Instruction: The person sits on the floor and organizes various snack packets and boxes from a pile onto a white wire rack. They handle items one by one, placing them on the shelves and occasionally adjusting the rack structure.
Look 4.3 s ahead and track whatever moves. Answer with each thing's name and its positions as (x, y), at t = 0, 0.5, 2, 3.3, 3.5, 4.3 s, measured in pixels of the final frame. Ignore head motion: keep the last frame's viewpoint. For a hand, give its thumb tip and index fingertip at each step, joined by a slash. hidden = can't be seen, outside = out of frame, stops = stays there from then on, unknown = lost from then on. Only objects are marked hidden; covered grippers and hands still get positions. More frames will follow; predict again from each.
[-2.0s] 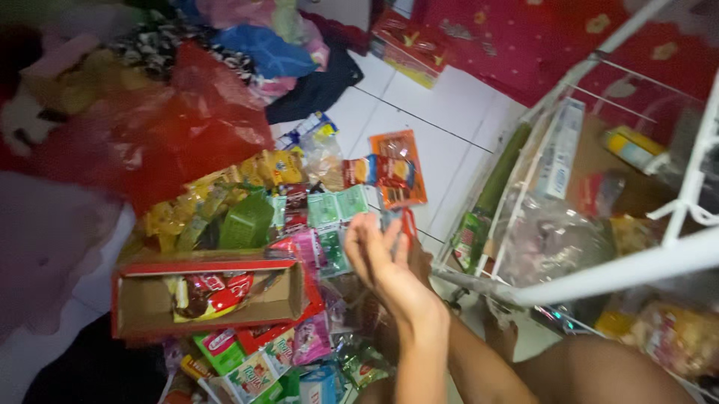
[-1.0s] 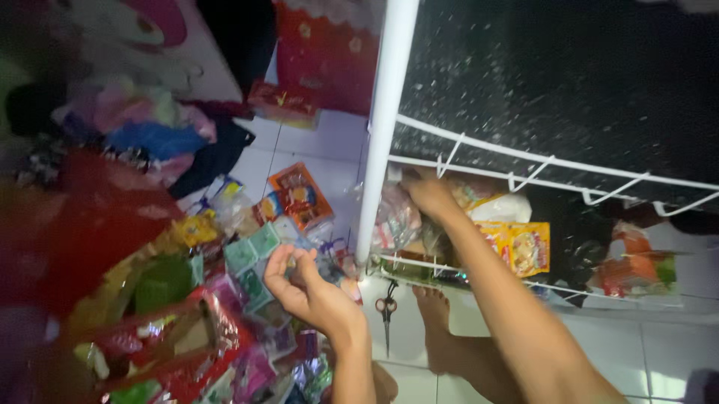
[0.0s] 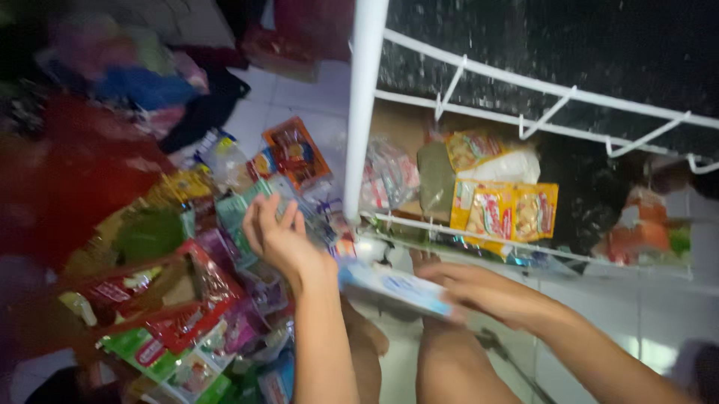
long white and blue box: (393, 288) (328, 246) hidden (314, 201) stops
strip of yellow seasoning sachets: (503, 211) (503, 211) (317, 236) (302, 243) stops
yellow seasoning sachets: (474, 149) (474, 149) (474, 149) (343, 251) (317, 250) (310, 245)
left hand: (263, 201)/(257, 197) (290, 188)/(291, 182) (230, 207)/(235, 194) (221, 208)/(227, 199) stops
right hand: (450, 297)/(426, 281) (326, 262)/(329, 245) (341, 270)/(338, 265) (360, 266)/(367, 260) (339, 249)/(349, 252) (438, 172)/(445, 166)

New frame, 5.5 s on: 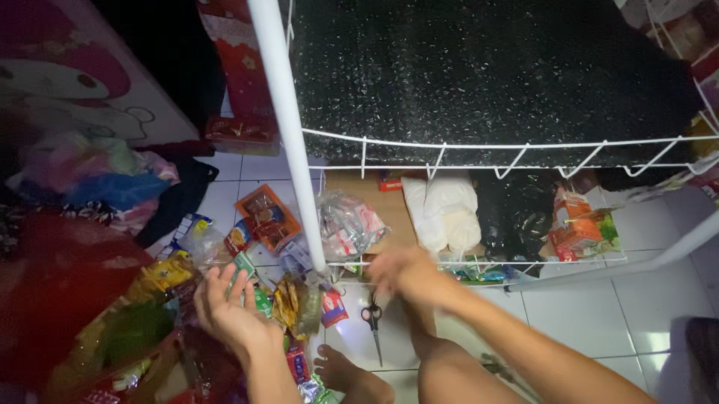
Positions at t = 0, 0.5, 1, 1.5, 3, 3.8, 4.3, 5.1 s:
white bags of powder: (443, 213) (431, 205) (431, 206) (454, 207) (289, 262) stops
red and purple box: (390, 184) (390, 184) (390, 184) (390, 184) (390, 184) (398, 194) (402, 193) (423, 227)
left hand: (211, 277)/(213, 271) (211, 278)/(213, 272) (211, 276)/(213, 268) (208, 276)/(212, 268) (153, 326)/(166, 311) (199, 284)/(208, 275) (200, 286)/(208, 276) (196, 282)/(206, 270)
right hand: (399, 281)/(378, 276) (400, 246)/(429, 184) (414, 237)/(438, 182) (448, 198)/(454, 194) (350, 291)/(338, 297) (424, 180)/(427, 168) (413, 185)/(416, 168) (454, 260)/(464, 214)

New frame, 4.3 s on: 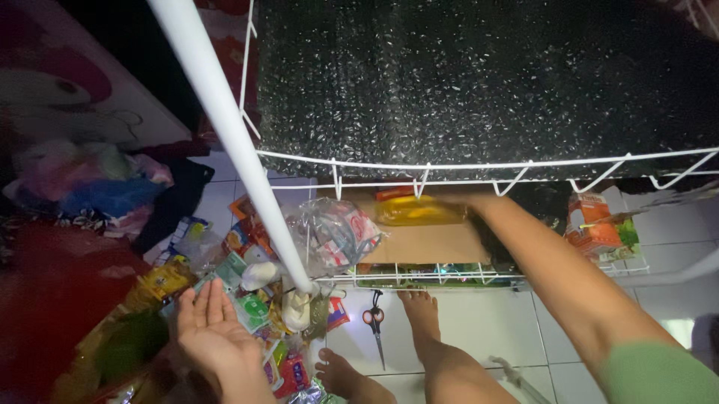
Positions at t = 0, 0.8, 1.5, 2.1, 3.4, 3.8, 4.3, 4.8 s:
red and purple box: (399, 194) (419, 235) (271, 297) (249, 287) stops
yellow and white Jumbo box: hidden hidden hidden hidden hidden hidden (408, 233) (268, 337)
left hand: (181, 302)/(191, 290) (176, 299)/(189, 283) (196, 303)/(205, 284) (331, 220)/(332, 214) (291, 212)/(313, 191) (309, 212)/(334, 196) (340, 250)/(359, 244) (233, 360)/(227, 333)
right hand: (410, 184)/(415, 165) (455, 270)/(466, 217) (281, 357)/(282, 302) (396, 157)/(383, 171) (450, 144)/(443, 144) (442, 137)/(435, 135) (441, 242)/(425, 234) (373, 301)/(371, 289)

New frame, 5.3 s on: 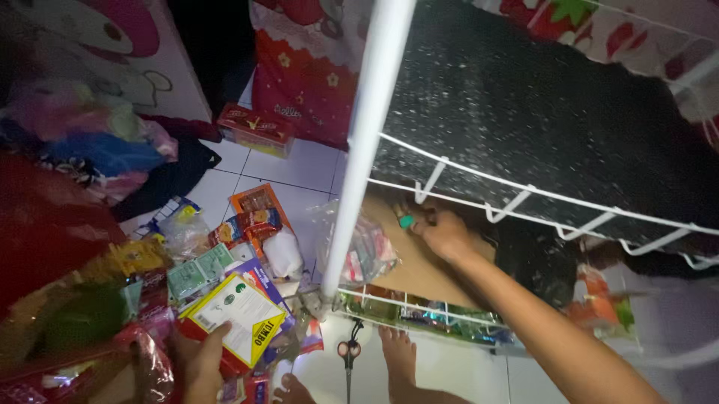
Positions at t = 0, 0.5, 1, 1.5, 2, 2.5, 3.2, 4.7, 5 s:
yellow and white Jumbo box: hidden hidden hidden hidden hidden hidden hidden (505, 348) (267, 391)
small bottle with green cap: (404, 214) (395, 217) (385, 219) (376, 221) stops
black plastic bag: (534, 258) (534, 258) (534, 258) (505, 274) (518, 295) (500, 304) (416, 280) (442, 253) (442, 253)
left hand: (230, 324)/(203, 308) (249, 233)/(231, 216) (226, 244)/(217, 223) (277, 258)/(268, 233) (448, 261)/(439, 241) (457, 284)/(448, 265) (439, 268)/(431, 253) (290, 287)/(287, 271) outside/(38, 400)
right hand: (414, 225)/(425, 207) (396, 211)/(406, 195) (414, 221)/(421, 211) (478, 292)/(524, 247) (528, 282)/(567, 278) (509, 285)/(506, 278) (442, 232)/(448, 217) outside/(593, 389) outside

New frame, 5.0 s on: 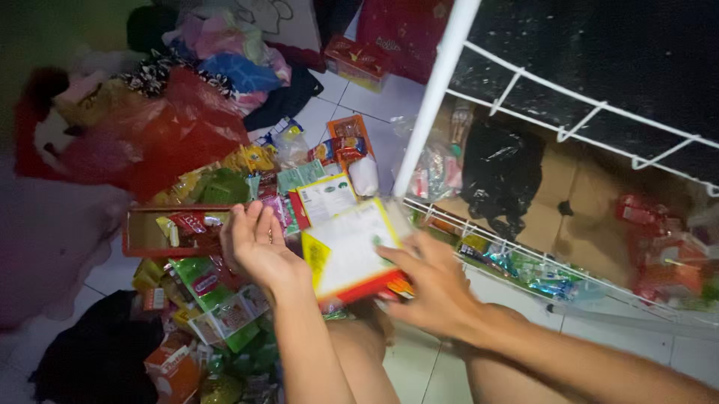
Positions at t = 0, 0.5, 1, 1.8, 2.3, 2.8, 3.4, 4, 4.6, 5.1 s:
yellow and white Jumbo box: (354, 251) (300, 203) (337, 192) stops
small orange and white box: (683, 264) (683, 264) (683, 264) (689, 261) (659, 217) (395, 240) hidden hidden hidden hidden
bunch of small red sachets: (643, 224) (643, 224) (643, 224) (643, 224) (643, 224) (643, 224) (643, 224) (691, 249) (681, 275) (642, 254)
left hand: (235, 213)/(237, 204) (222, 217)/(228, 208) (229, 197)/(227, 196) (473, 204)/(466, 195) (509, 216)/(499, 202) (389, 209)/(374, 192) (311, 204)/(312, 197) (448, 205)/(448, 201) (483, 205)/(482, 200) (486, 203)/(485, 198)
right hand: (387, 302)/(382, 251) (318, 244)/(309, 207) (346, 268)/(330, 241) (643, 266)/(681, 256) (631, 222)/(681, 203) (410, 266)/(407, 225) (347, 265)/(344, 252) (626, 206)/(639, 209) (602, 233)/(616, 227) (597, 212)/(646, 229)

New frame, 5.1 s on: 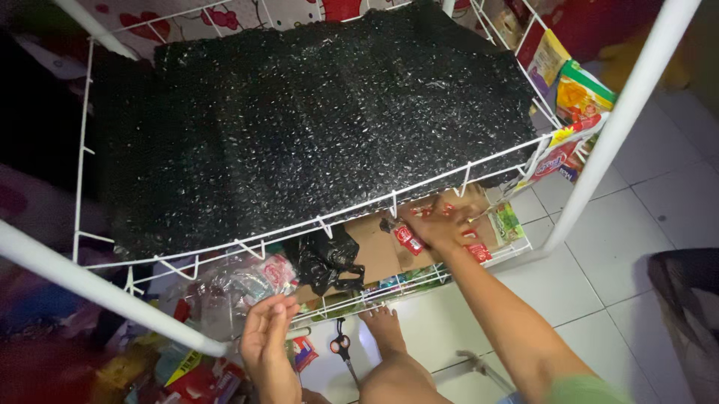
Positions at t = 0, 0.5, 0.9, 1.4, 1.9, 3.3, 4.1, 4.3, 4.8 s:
bunch of small red sachets: (440, 230) (427, 236) (441, 235) (430, 233) (429, 234) (407, 242) (374, 232) (380, 234) (319, 350)
left hand: (280, 309)/(282, 299) (277, 308)/(281, 298) (277, 310)/(280, 300) (275, 307)/(278, 298) (269, 309)/(273, 300) (197, 356)/(203, 341) (165, 373)/(173, 356) outside/(139, 389) outside
right hand: (397, 211)/(442, 193) (426, 228)/(441, 202) (435, 212)/(434, 193) (440, 240)/(434, 206) (437, 237)/(441, 204) (417, 245)/(417, 227) (382, 230)/(365, 210) (389, 232)/(377, 208) (341, 342)/(327, 329)

